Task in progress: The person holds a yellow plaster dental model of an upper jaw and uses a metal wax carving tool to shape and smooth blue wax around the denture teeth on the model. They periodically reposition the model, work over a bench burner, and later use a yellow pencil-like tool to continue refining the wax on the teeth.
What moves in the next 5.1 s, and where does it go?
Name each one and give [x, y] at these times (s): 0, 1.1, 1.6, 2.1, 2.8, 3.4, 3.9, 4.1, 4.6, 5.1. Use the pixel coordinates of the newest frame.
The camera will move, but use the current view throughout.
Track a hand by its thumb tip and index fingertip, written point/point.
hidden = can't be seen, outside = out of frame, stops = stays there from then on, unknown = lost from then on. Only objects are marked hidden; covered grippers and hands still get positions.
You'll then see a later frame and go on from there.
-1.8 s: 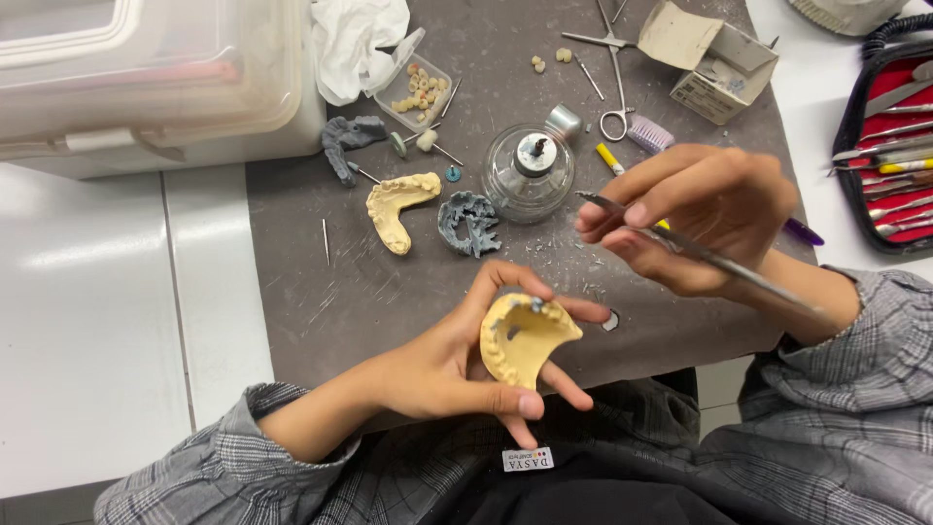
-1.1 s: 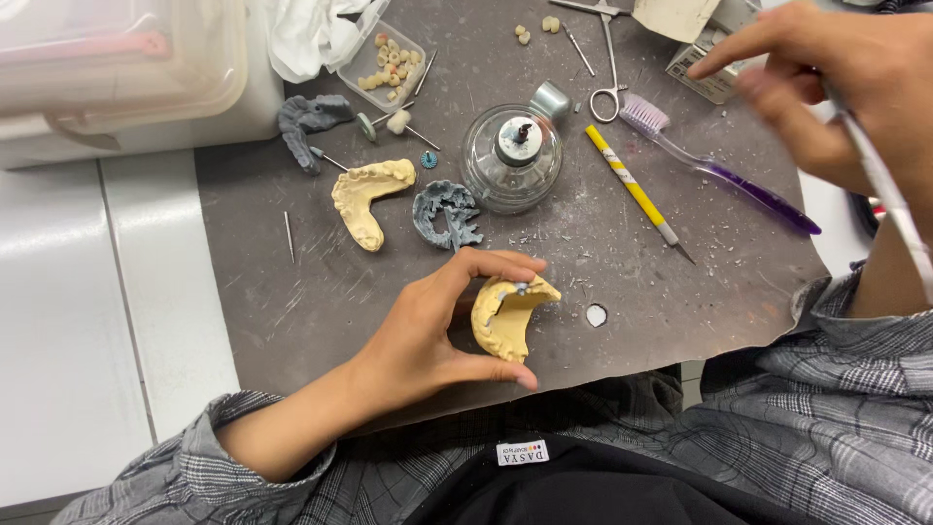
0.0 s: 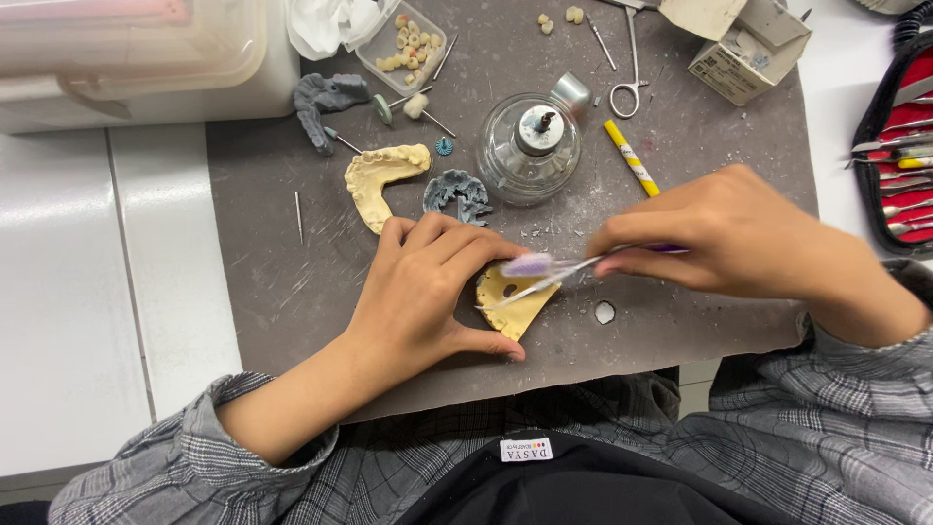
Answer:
yellow plaster upper jaw model: [515, 298] [566, 311] [579, 312] [596, 312] [636, 326] [682, 322] [711, 343] [734, 333] [750, 344] [678, 374]
metal wax carver with flat blade: [583, 265] [735, 185] [867, 167] [763, 81] [778, 88] [851, 75] [724, 85] [728, 89] [654, 204] [654, 204]
purple toothbrush: [612, 255] [727, 110] stops
left hand: [518, 363]/[515, 256] [548, 355]/[570, 278] [542, 291]/[555, 282] [551, 317]/[575, 258] [608, 375]/[667, 262] [657, 392]/[693, 274] [693, 401]/[722, 289] [716, 392]/[746, 286] [719, 395]/[768, 292] [652, 426]/[697, 320]
right hand: [598, 278]/[583, 252] [773, 210]/[742, 165] [926, 240]/outside [851, 74]/[820, 98] [865, 79]/[845, 90] outside outside outside outside outside

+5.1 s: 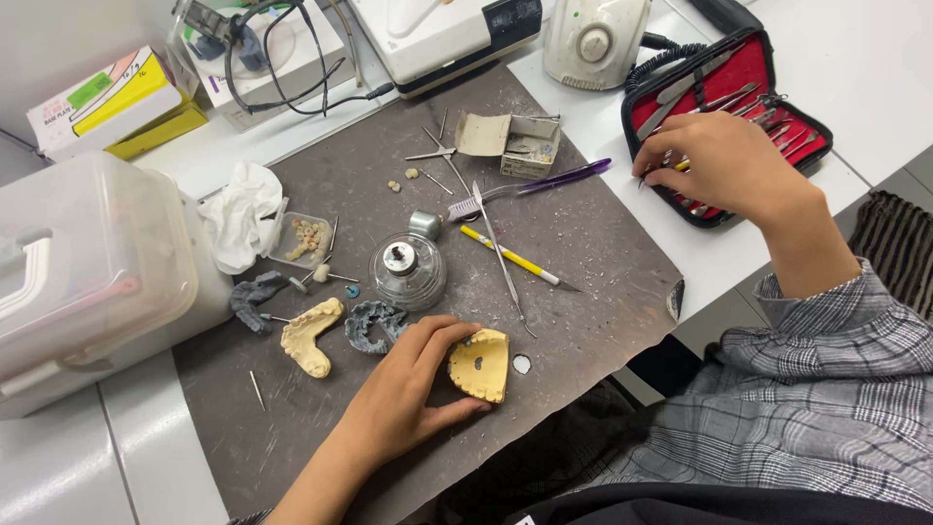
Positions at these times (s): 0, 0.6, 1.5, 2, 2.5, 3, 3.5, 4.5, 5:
yellow plaster upper jaw model: [480, 365] [452, 441] [426, 473] [424, 372] [434, 329] [436, 321] [437, 319] [435, 312] [419, 305]
thin metal wax tool with curved tip: hidden [676, 215] [544, 256] [466, 181] [482, 177] [488, 176] [487, 176] [488, 174] [494, 237]
left hand: [483, 408]/[471, 326] [451, 486]/[443, 402] [424, 514]/[415, 434] [436, 409]/[422, 333] [450, 370]/[432, 295] [452, 366]/[429, 288] [451, 361]/[424, 288] [460, 350]/[419, 284] [449, 336]/[398, 294]
right hand: [653, 182]/[641, 168] [635, 237]/[635, 228] [546, 260]/[518, 255] [450, 191]/[432, 202] [462, 190]/[474, 175] [465, 190]/[478, 174] [460, 190]/[477, 175] [462, 182]/[481, 173] [443, 265]/[453, 250]

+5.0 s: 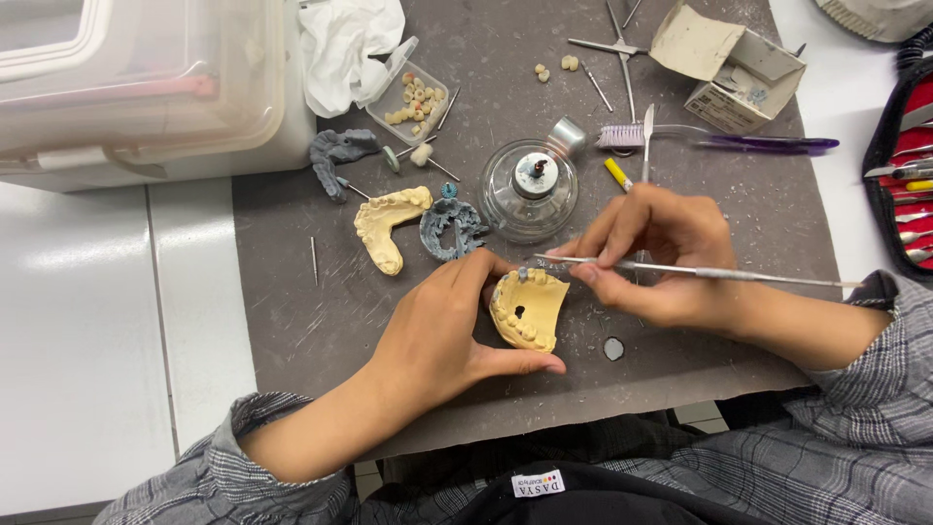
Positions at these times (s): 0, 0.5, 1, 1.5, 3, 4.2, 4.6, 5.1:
yellow plaster upper jaw model: [528, 309] [522, 296] [524, 297] [520, 299] [531, 298] [525, 287] [515, 280] [517, 278]
thin metal wax tool with curved tip: [692, 271] [664, 300] [664, 304] [665, 302] [666, 243] [661, 244] [658, 289] [647, 292]
left hand: [556, 371]/[503, 279] [554, 355]/[495, 268] [555, 358]/[496, 271] [551, 359]/[492, 272] [518, 344]/[522, 256] [536, 345]/[518, 239] [533, 335]/[510, 234] [535, 334]/[510, 237]
right hand: [588, 272]/[614, 261] [572, 289]/[590, 276] [572, 294]/[590, 281] [575, 286]/[595, 281] [608, 216]/[626, 194] [602, 211]/[625, 190] [573, 272]/[597, 267] [562, 275]/[592, 268]

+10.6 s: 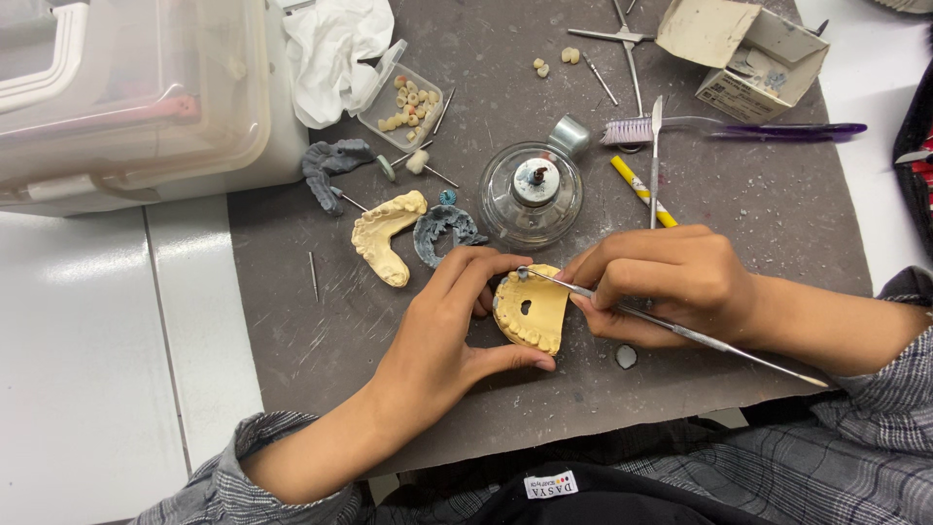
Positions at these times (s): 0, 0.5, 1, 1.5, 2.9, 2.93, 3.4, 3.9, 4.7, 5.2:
yellow plaster upper jaw model: [531, 308] [530, 307] [529, 314] [532, 322] [548, 337] [548, 337] [542, 337] [543, 330] [537, 324] [534, 317]
thin metal wax tool with curved tip: [675, 328] [674, 328] [674, 338] [698, 285] [694, 274] [694, 275] [686, 269] [687, 266] [700, 334] [676, 342]
left hand: [550, 370]/[526, 263] [548, 369]/[525, 261] [548, 376]/[526, 269] [551, 377]/[526, 273] [535, 388]/[545, 291] [539, 389]/[545, 291] [545, 387]/[542, 290] [537, 382]/[541, 282] [552, 378]/[526, 282] [546, 370]/[521, 276]
right hand: [584, 311]/[614, 302] [583, 310]/[613, 300] [585, 318]/[612, 312] [616, 244]/[653, 234] [614, 236]/[654, 225] [615, 236]/[656, 226] [614, 235]/[652, 223] [615, 233]/[653, 221] [603, 302]/[633, 297] [584, 320]/[623, 318]

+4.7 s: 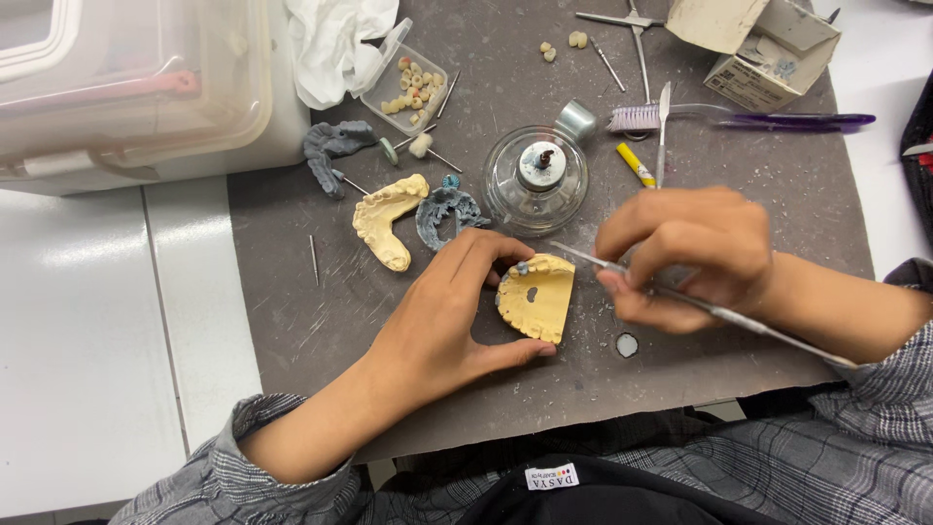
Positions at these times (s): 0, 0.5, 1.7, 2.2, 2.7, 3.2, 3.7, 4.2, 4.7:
thin metal wax tool with curved tip: [701, 303] [677, 313] [677, 314] [680, 314] [679, 314] [677, 312] [682, 306] [706, 273] [699, 235]
right hand: [603, 273]/[635, 267] [584, 292]/[624, 289] [585, 295]/[617, 288] [586, 292]/[622, 289] [585, 294]/[622, 290] [584, 290]/[620, 286] [586, 287]/[622, 283] [601, 237]/[635, 238] [622, 193]/[659, 187]

